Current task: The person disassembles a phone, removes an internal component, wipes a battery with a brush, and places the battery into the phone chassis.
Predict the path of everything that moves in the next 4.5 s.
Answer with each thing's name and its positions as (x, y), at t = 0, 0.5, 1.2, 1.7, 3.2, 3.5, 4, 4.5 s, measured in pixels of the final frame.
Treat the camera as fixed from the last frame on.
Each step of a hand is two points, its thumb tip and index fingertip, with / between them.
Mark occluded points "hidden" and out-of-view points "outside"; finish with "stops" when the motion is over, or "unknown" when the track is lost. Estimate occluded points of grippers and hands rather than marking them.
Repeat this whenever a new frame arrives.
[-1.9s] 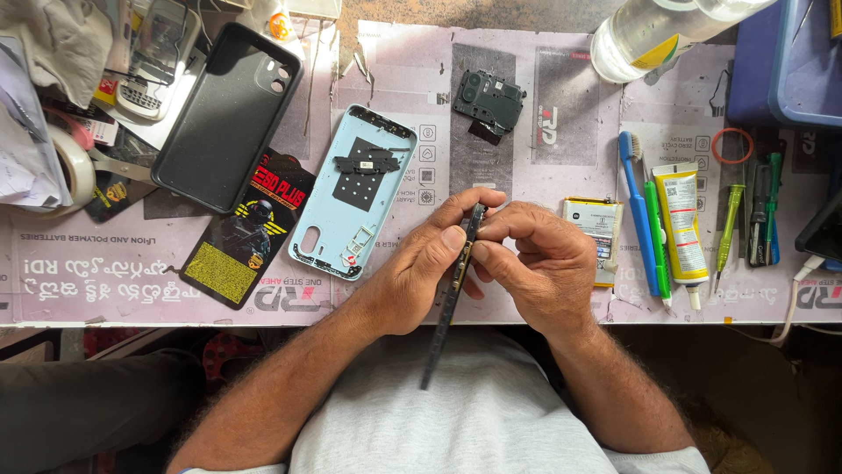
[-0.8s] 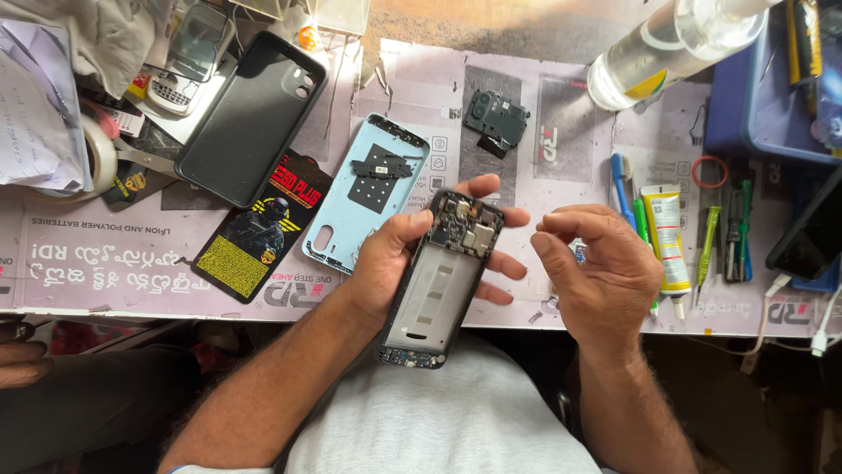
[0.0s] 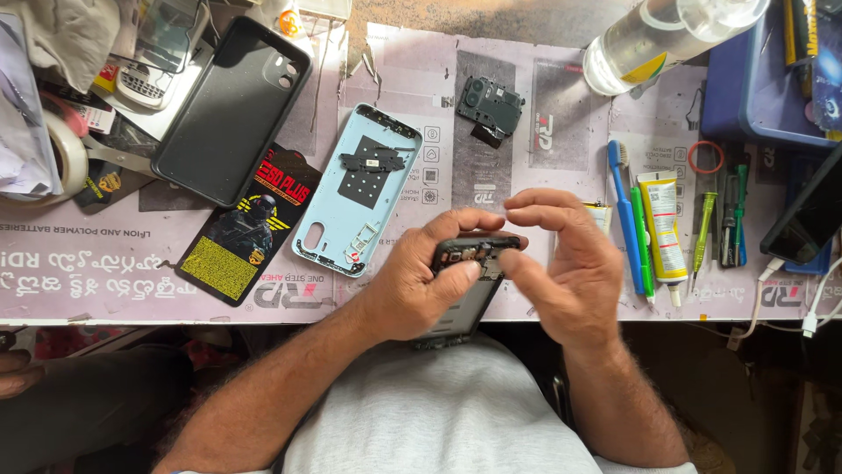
black opened phone chassis: (463, 290) (470, 293) (460, 301) (459, 301) (464, 296) (460, 300) (460, 289) (492, 275)
left hand: (471, 268)/(497, 220) (482, 289)/(501, 197) (476, 281)/(495, 190) (472, 267)/(489, 190) (466, 248)/(480, 215) (469, 249)/(482, 232) (463, 232)/(474, 215) (468, 243)/(477, 188)
right hand: (505, 258)/(517, 218) (509, 254)/(504, 248) (501, 247)/(498, 244) (497, 253)/(497, 238) (501, 258)/(499, 231) (498, 263)/(496, 236) (497, 275)/(498, 218) (540, 246)/(543, 202)

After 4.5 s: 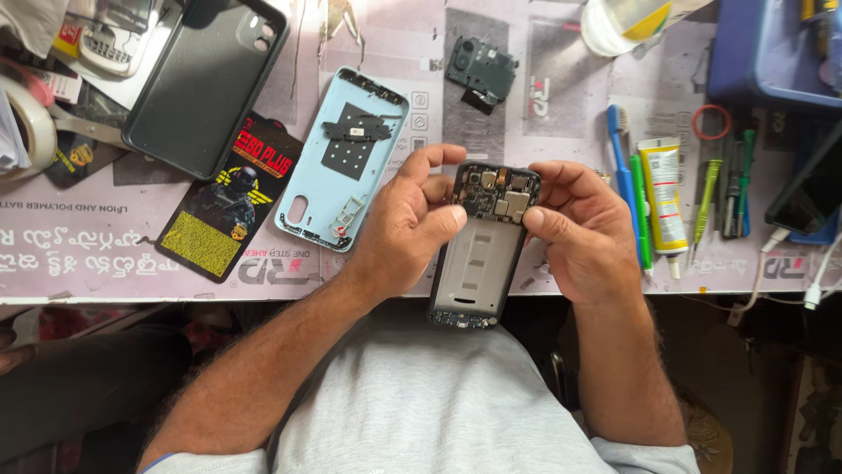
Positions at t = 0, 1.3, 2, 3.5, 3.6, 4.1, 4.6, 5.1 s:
black opened phone chassis: (482, 246) (485, 249) (491, 276) (527, 359) (533, 366) (546, 365) (530, 336) (491, 310)
left hand: (455, 214)/(463, 155) (459, 227)/(466, 176) (499, 283)/(504, 239) (502, 347)/(548, 303) (505, 350)/(551, 307) (520, 347)/(547, 306) (503, 333)/(535, 290) (501, 302)/(521, 268)
right hand: (531, 214)/(534, 169) (528, 205)/(520, 181) (519, 270)/(524, 232) (553, 328)/(566, 300) (554, 328)/(566, 304) (564, 331)/(575, 314) (615, 367)/(628, 365) (589, 337)/(615, 340)

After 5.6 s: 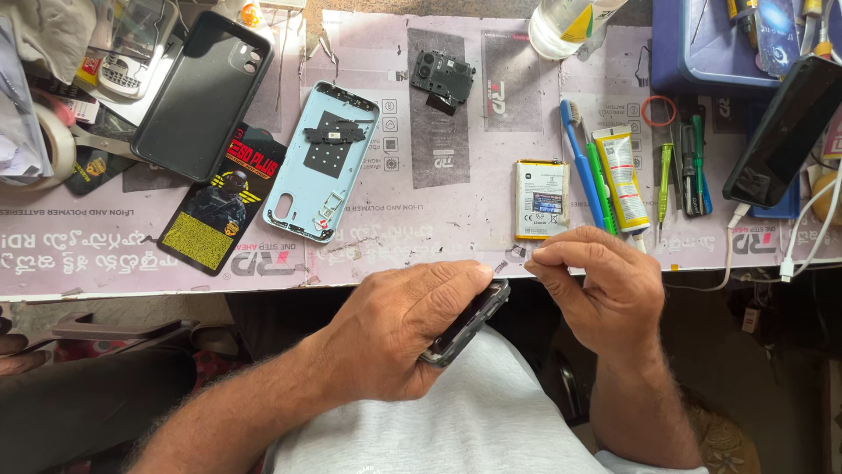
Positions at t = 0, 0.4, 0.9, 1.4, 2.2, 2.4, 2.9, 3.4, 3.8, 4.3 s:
black opened phone chassis: (463, 323) (453, 341) (445, 332) (449, 226) (449, 196) (442, 192) stops
left hand: (471, 325)/(486, 271) (485, 341)/(501, 306) (465, 329)/(489, 280) (457, 186)/(479, 184) (436, 237)/(429, 209) (431, 231)/(424, 217) (426, 223)/(422, 214) (426, 224)/(421, 218) (421, 224)/(418, 218) (402, 221)/(406, 224)
right hand: (526, 260)/(540, 253) (505, 270)/(523, 257) (492, 281)/(487, 268) (494, 229)/(504, 210) (483, 209)/(492, 187) (477, 201)/(490, 179) (484, 199)/(494, 198) (477, 210)/(489, 213) (484, 213)/(500, 213) (506, 203)/(520, 205)

